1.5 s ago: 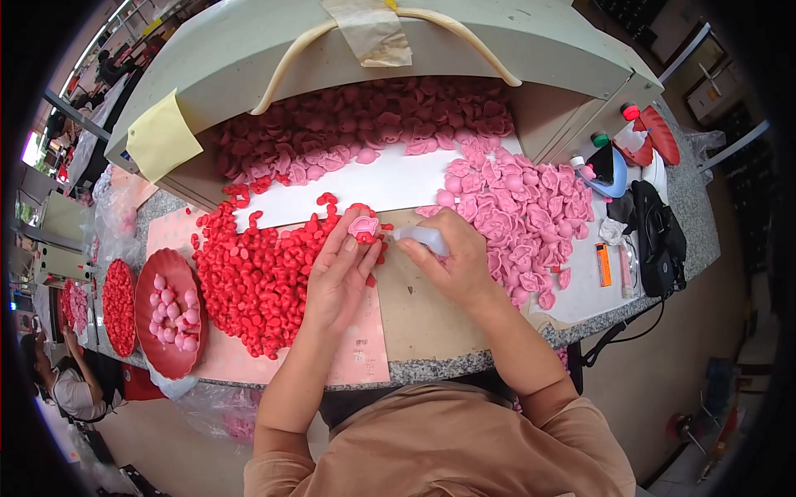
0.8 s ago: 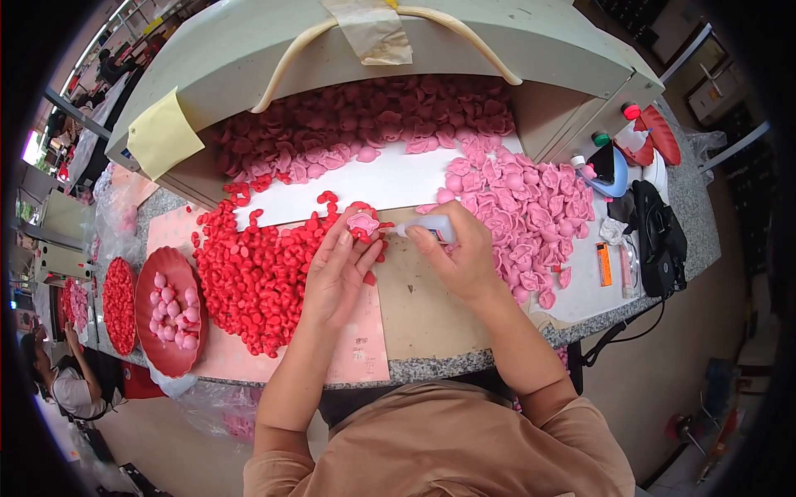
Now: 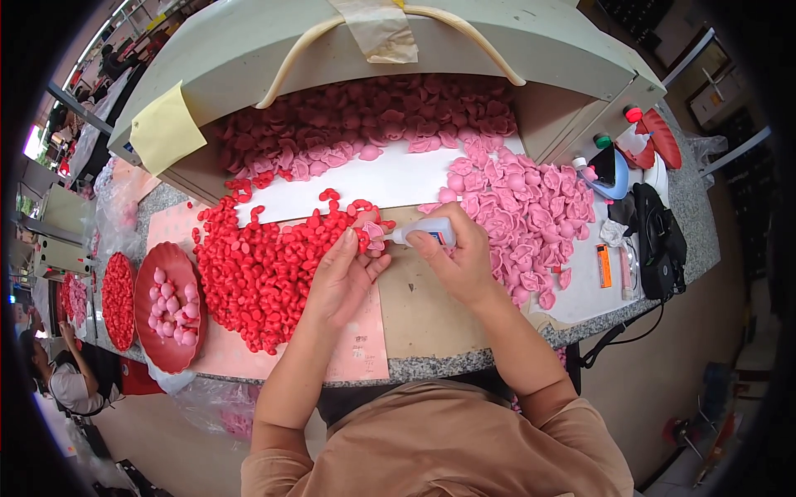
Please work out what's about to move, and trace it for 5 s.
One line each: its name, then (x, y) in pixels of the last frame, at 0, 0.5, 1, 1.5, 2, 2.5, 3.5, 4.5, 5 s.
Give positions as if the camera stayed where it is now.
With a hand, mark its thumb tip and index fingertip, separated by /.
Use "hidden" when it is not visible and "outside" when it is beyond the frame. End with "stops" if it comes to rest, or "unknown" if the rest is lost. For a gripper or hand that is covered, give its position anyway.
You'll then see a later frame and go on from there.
small translucent glue bottle: (428, 231) (437, 223) (430, 228) (428, 230) (429, 233) (487, 210) (415, 273) (431, 241) (421, 248)
pink toy body with red feet: (371, 237) (372, 239) (372, 240) (373, 241) (373, 241) (352, 224) (316, 204) stops
pink plastic half shell: hidden hidden hidden hidden hidden hidden (388, 268) (406, 244) (399, 245)
right hand: (411, 237)/(424, 231) (422, 225)/(433, 223) (414, 232)/(430, 226) (411, 236)/(426, 227) (409, 239)/(426, 228) (461, 215)/(471, 206) (401, 280)/(398, 263) (413, 253)/(418, 230) (406, 256)/(410, 235)

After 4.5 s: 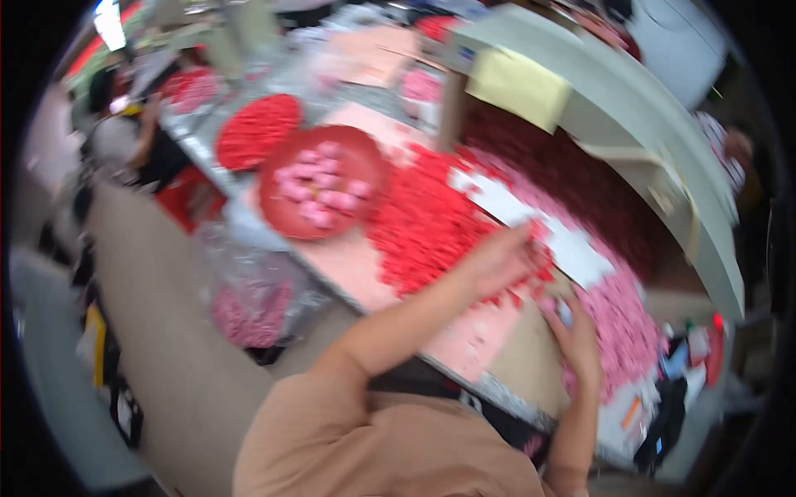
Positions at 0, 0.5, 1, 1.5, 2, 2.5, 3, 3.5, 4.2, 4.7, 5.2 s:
small translucent glue bottle: (565, 314) (558, 313) (556, 322) (571, 323) (576, 325) (573, 323) (572, 323) (577, 322) (568, 326) (573, 312) (575, 317)
pink toy body with red feet: (537, 231) (539, 233) (542, 241) (555, 264) (553, 292) (555, 293) (555, 295) (559, 299) (555, 307) (555, 292) (554, 296)
pink plastic half shell: (547, 303) (546, 300) (544, 310) (559, 308) (563, 298) (558, 297) (558, 298) (561, 300) (556, 308) (555, 292) (554, 296)
left hand: (524, 225)/(537, 223) (523, 223)/(536, 227) (529, 235)/(540, 236) (540, 254)/(552, 255) (544, 278)/(554, 281) (546, 281)/(555, 283) (547, 284)/(555, 285) (549, 294)/(558, 287) (545, 316)/(557, 304) (544, 292)/(551, 275) (537, 299)/(545, 281)
right hand: (550, 313)/(560, 300) (545, 311)/(556, 300) (545, 320)/(553, 304) (558, 317)/(567, 303) (559, 311)/(572, 292) (554, 309)/(569, 289) (554, 310)/(568, 289) (556, 312)/(567, 291) (544, 319)/(560, 297) (552, 302)/(560, 283) (554, 305)/(562, 290)

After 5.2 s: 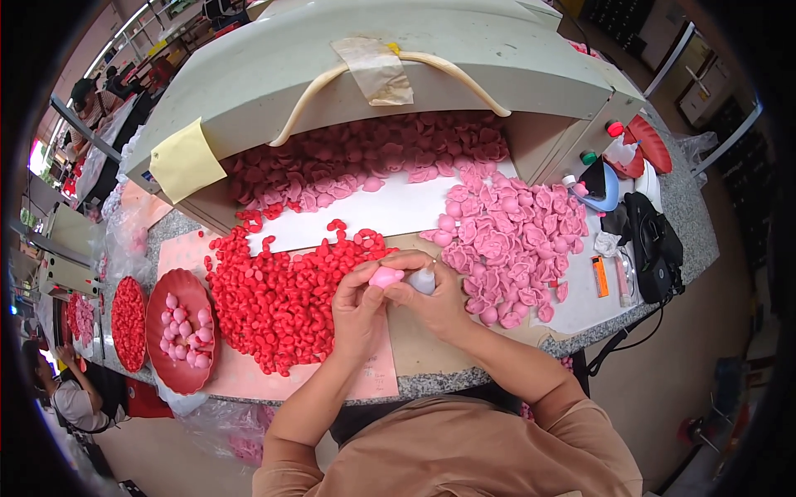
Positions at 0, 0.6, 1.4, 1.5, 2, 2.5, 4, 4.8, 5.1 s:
left hand: (375, 292)/(370, 270) (365, 289)/(368, 262) (372, 289)/(380, 266) (371, 289)/(379, 265) (368, 274)/(370, 250) (374, 274)/(378, 251) (390, 285)/(386, 258) (384, 282)/(380, 258) (380, 284)/(378, 259)
right hand: (386, 291)/(386, 267) (388, 285)/(383, 263) (408, 278)/(399, 264) (408, 278)/(398, 265) (391, 281)/(385, 258) stops

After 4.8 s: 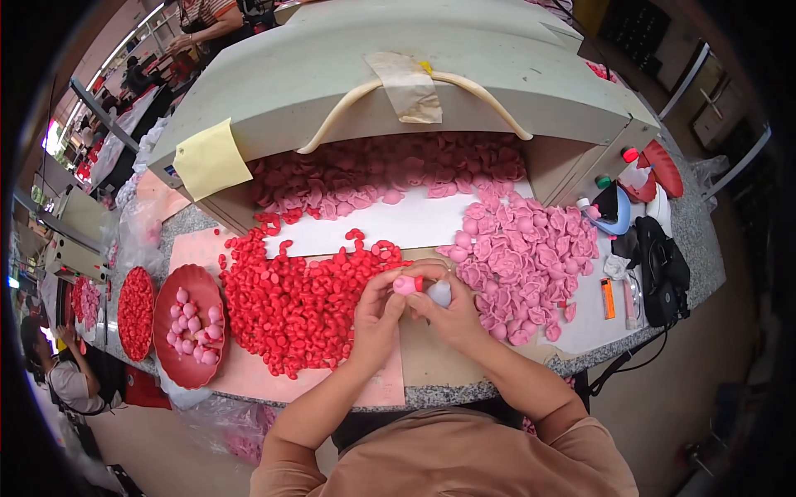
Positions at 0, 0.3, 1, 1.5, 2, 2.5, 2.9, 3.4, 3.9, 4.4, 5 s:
small translucent glue bottle: (439, 293) (437, 293) (435, 296) (437, 288) (444, 305) (474, 279) (465, 282) (455, 286) (446, 296) (447, 289) (447, 286)
pink toy body with red feet: (407, 285) (404, 286) (399, 285) (404, 279) (415, 298) (442, 271) (434, 276) (425, 280) (416, 287) (411, 284) (404, 283)
pink plastic half shell: (403, 286) (400, 288) (396, 289) (401, 283) (411, 301) (439, 274) (432, 279) (422, 283) (413, 290) (408, 288) (405, 288)
left hand: (399, 295)/(396, 271) (396, 296)/(395, 272) (385, 293)/(389, 269) (393, 288)/(394, 265) (404, 307)/(403, 285) (424, 286)/(429, 266) (420, 293)/(426, 274) (414, 294)/(413, 272) (407, 299)/(408, 277) (404, 297)/(401, 273) (402, 297)/(395, 268)
right hand: (410, 297)/(406, 277) (406, 298)/(405, 273) (407, 301)/(409, 272) (406, 294)/(410, 268) (413, 311)/(414, 291) (440, 283)/(447, 259) (437, 286)/(440, 259) (422, 289)/(429, 266) (416, 303)/(419, 279) (414, 298)/(412, 267) (416, 293)/(417, 277)

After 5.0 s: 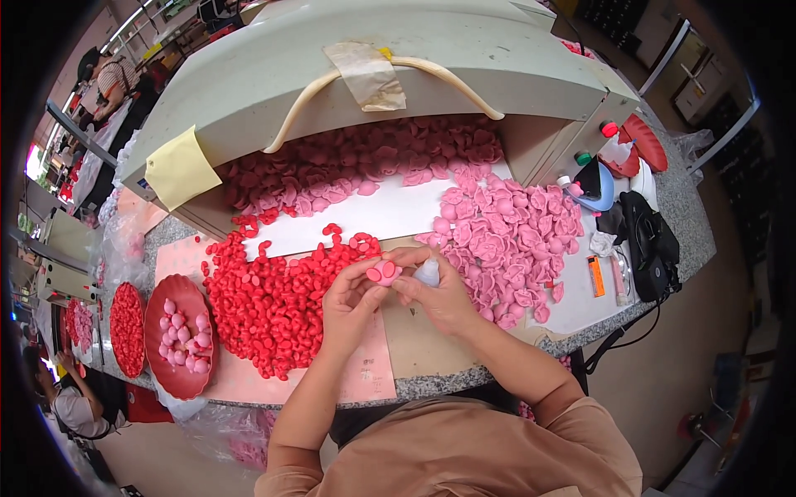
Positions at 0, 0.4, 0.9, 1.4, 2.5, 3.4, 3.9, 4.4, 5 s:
left hand: (383, 287)/(374, 258) (384, 292)/(375, 263) (376, 286)/(375, 263) (369, 272)/(367, 244) (376, 279)/(375, 254) (378, 277)/(377, 251) (377, 274)/(377, 252) (375, 281)/(370, 257) (364, 279)/(363, 258)

